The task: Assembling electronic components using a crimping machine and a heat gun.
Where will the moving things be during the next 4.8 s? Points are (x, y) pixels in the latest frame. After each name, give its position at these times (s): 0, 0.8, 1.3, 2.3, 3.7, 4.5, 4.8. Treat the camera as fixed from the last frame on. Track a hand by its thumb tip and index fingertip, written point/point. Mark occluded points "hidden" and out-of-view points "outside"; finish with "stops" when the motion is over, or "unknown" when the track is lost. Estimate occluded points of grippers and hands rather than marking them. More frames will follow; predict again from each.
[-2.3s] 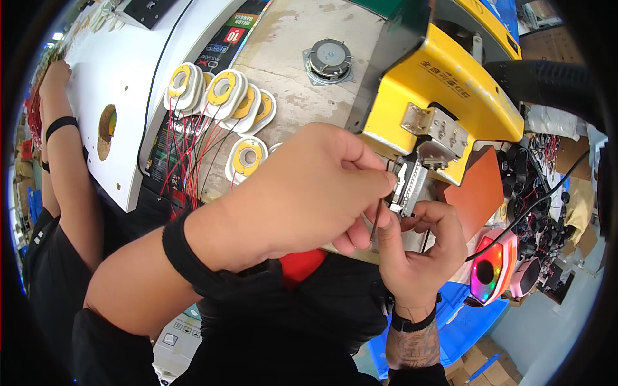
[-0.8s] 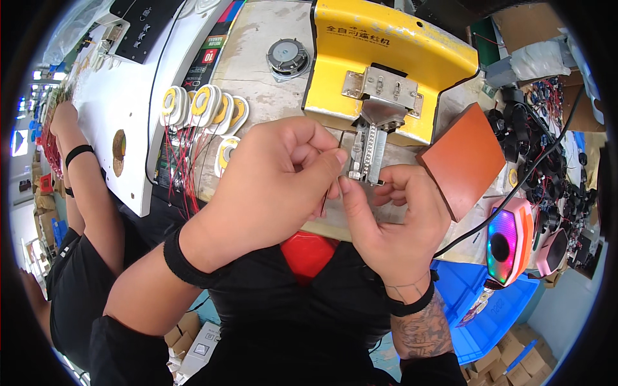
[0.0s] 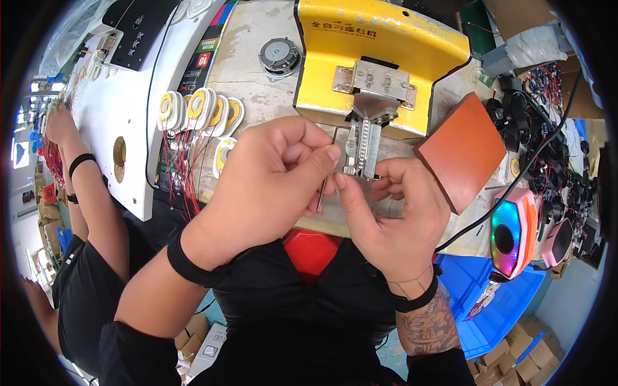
thin L-shaped hex key: (327, 169) (331, 164) (332, 168) (338, 156) (327, 164) (334, 166) (338, 170)
left hand: (336, 152)/(333, 160) (341, 150)/(335, 159) (340, 157)/(337, 160) (327, 173)/(335, 145) (325, 173)/(323, 169) (335, 155)/(342, 164) (336, 157)/(344, 164)

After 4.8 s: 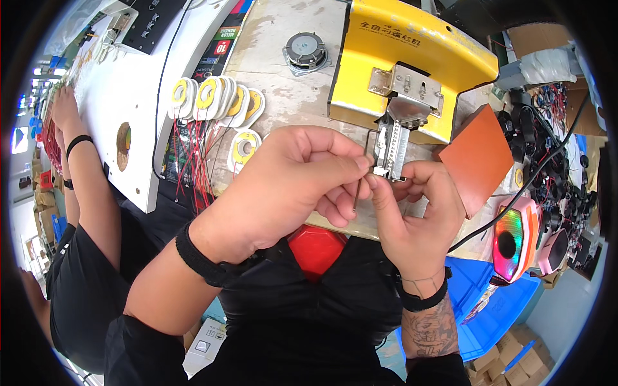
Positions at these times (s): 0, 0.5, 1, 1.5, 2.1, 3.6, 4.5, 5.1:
thin L-shaped hex key: (362, 170) (358, 169) (360, 169) (362, 167) (364, 170) (365, 156) (369, 161) (375, 161)
left hand: (363, 157)/(367, 165) (360, 153)/(366, 163) (359, 154)/(364, 164) (363, 156)/(368, 163) (368, 157)/(369, 166) (359, 169)/(358, 169) (362, 180)/(361, 177) (366, 183)/(364, 179)
right hand: (368, 181)/(403, 177) (367, 180)/(401, 176) (368, 180)/(402, 178) (370, 180)/(404, 179) (371, 179)/(403, 179) (369, 179)/(402, 175) (385, 184)/(413, 181) (411, 196)/(436, 182)

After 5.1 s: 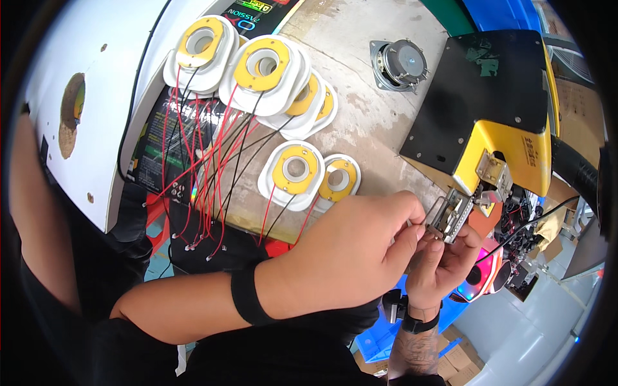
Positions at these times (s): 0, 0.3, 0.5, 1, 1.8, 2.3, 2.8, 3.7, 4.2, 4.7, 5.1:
thin L-shaped hex key: (429, 214) (430, 220) (429, 234) (422, 240) (432, 286) (420, 272) (440, 245) (449, 294) (445, 290) (442, 288) (440, 288)
left hand: (417, 233)/(412, 227) (416, 243)/(417, 233) (416, 248)/(420, 236) (406, 254)/(404, 244) (407, 242)/(419, 233) (414, 220)/(423, 211) (400, 224)/(408, 213) (389, 251)/(416, 231) (386, 257)/(416, 238) stops
right hand: (432, 239)/(451, 229) (432, 248)/(454, 232) (428, 251)/(450, 234) (417, 253)/(449, 233) (429, 289)/(426, 291) (413, 275)/(415, 273) (424, 234)/(432, 224) (402, 261)/(441, 245) (404, 254)/(437, 245) (399, 255)/(432, 245) (399, 255)/(432, 242)

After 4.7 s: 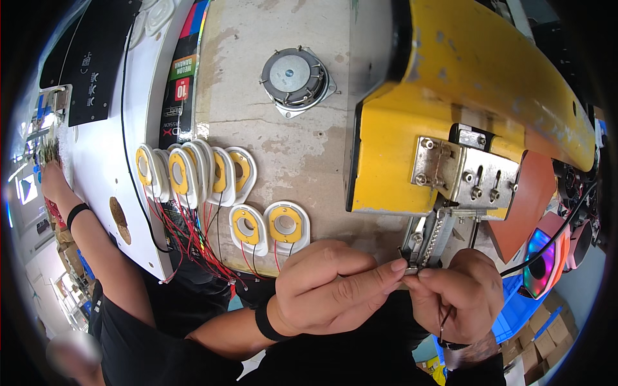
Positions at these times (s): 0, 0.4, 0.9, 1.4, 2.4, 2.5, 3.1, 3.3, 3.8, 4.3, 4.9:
thin L-shaped hex key: (444, 318) (444, 317) (444, 315) (446, 324) (442, 320) (442, 320) (447, 324) (459, 340) (483, 376) outside hidden
left hand: (385, 279)/(400, 262) (385, 278)/(401, 260) (386, 278)/(403, 260) (389, 278)/(404, 259) (388, 279)/(404, 258) (388, 279)/(404, 258) (390, 281)/(401, 257) (391, 272)/(395, 246) (387, 255)/(393, 236) outside unknown
right hand: (397, 276)/(423, 268) (400, 276)/(425, 264) (399, 275)/(425, 263) (399, 273)/(427, 264) (396, 276)/(421, 270) (397, 276)/(422, 270) (402, 272)/(433, 272) (410, 269)/(453, 269) (408, 315)/(459, 280) unknown

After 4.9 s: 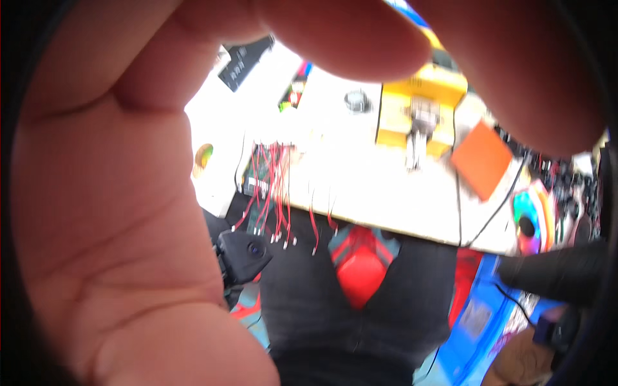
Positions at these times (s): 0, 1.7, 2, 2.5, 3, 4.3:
black electric screwdriver: (555, 273) hidden (505, 2) (460, 10) (436, 12) (436, 12)

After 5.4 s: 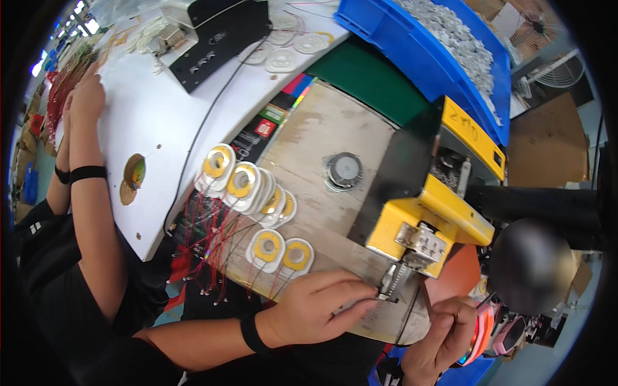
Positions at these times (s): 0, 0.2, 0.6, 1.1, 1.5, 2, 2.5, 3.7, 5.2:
thin L-shaped hex key: (483, 302) (465, 312) (426, 330) (370, 347) (327, 354) (333, 376) (356, 383) (409, 276) (396, 298)
left hand: (366, 305)/(369, 294) (333, 289)/(331, 278) (310, 268)/(316, 252) (279, 312)/(278, 306) (290, 337)/(285, 327) (299, 357)/(285, 351) (330, 375)/(314, 371) (383, 295)/(381, 262) (368, 312)/(385, 282)
right hand: (436, 311)/(438, 301) (391, 294)/(400, 278) (386, 314)/(387, 301) (347, 361)/(342, 350) (361, 380)/(365, 370) outside outside/(388, 384) (434, 274)/(446, 271) (422, 275)/(425, 270)

